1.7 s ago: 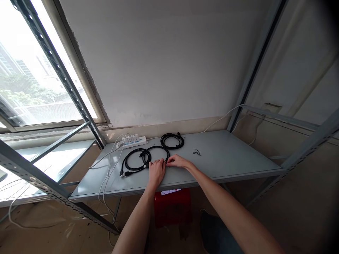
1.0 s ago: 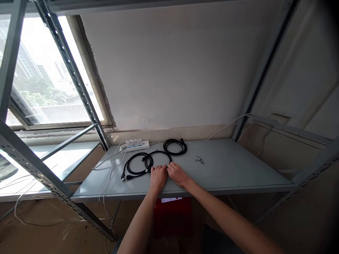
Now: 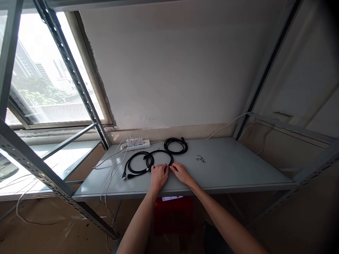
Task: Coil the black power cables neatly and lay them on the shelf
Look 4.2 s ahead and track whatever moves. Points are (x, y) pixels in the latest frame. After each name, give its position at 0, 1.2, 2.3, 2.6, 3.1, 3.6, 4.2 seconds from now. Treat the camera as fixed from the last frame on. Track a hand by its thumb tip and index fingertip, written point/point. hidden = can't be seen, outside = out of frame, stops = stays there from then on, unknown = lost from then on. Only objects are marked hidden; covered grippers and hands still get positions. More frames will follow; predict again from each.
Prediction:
coiled black cable: (159, 161) (160, 161) (160, 160) (161, 160) (164, 161) (159, 167) (165, 168)
black twist tie: (169, 167) (171, 168) (195, 152) stops
left hand: (167, 167)/(167, 171) (167, 167)/(168, 170) (168, 166)/(167, 171) (171, 168)/(167, 170) (171, 169)/(167, 176) (165, 180)/(161, 185) (149, 172)/(154, 171)
right hand: (171, 166)/(172, 171) (173, 170)/(174, 171) (219, 159)/(215, 159) (217, 162)/(214, 160) stops

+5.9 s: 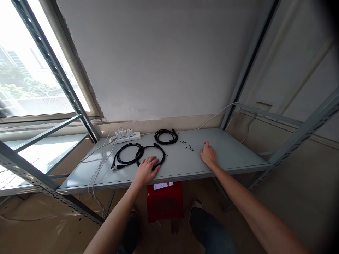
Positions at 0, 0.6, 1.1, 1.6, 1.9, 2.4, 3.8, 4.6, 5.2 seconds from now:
black twist tie: (166, 155) (165, 154) (165, 156) (164, 155) (164, 156) (163, 157) (163, 156) (165, 155) (175, 149)
left hand: (159, 166)/(160, 160) (159, 166)/(160, 161) (159, 166)/(160, 161) (151, 167)/(158, 161) (159, 163)/(157, 163) stops
right hand: (204, 150)/(204, 145) (166, 152)/(166, 155) (166, 153)/(166, 158) (166, 154)/(166, 161) (166, 155)/(165, 161) (163, 158)/(163, 160) (164, 155)/(165, 161) (165, 156)/(166, 157) (177, 148)/(177, 150)

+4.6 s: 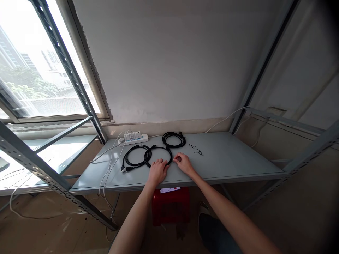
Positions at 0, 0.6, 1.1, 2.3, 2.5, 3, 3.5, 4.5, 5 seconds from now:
coiled black cable: (158, 157) (159, 158) (158, 157) (159, 159) (159, 158) (164, 181) (146, 169) (139, 172) (137, 160)
black twist tie: (174, 158) (184, 152) (197, 150) (193, 152) stops
left hand: (168, 165)/(167, 166) (168, 165)/(166, 167) (168, 165)/(166, 167) (170, 167)/(166, 168) (167, 163)/(163, 165) (170, 192)/(167, 194) (152, 178)/(152, 181) (135, 190)/(148, 179) (142, 147)/(137, 155)
right hand: (174, 159)/(175, 161) (187, 151)/(186, 153) (197, 147)/(197, 150) (210, 151)/(209, 152) stops

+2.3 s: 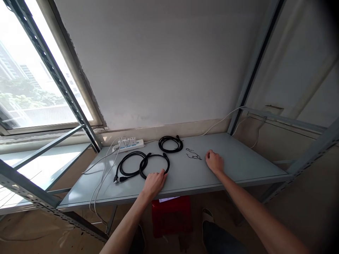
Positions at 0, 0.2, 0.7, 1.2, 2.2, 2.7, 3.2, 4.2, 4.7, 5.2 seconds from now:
coiled black cable: (155, 167) (154, 165) (159, 191) (140, 178) (133, 182) (129, 170) (144, 156) stops
coiled black cable: (171, 143) (171, 143) (171, 143) (171, 143) (171, 143) (171, 143) (171, 143) (174, 142) (170, 150) (153, 169)
left hand: (166, 175)/(162, 176) (162, 171)/(159, 173) (166, 204)/(163, 207) (147, 188)/(147, 192) (128, 204)/(142, 190) (133, 156)/(128, 165) (154, 156)/(151, 159) (174, 142)/(172, 145) (172, 161)/(175, 164) (151, 186)/(156, 183)

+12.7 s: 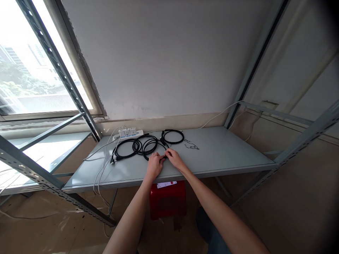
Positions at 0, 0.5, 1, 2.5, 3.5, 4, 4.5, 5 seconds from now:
black twist tie: (165, 155) (164, 156) (166, 157) (164, 155) (171, 152) (190, 142) (224, 151) hidden
right hand: (165, 152)/(166, 156) (163, 156)/(165, 157) (165, 157)/(165, 157) (165, 154)/(164, 157) (172, 150)/(171, 153) (191, 141)/(189, 142) (207, 145)/(202, 141) (209, 147)/(214, 141)

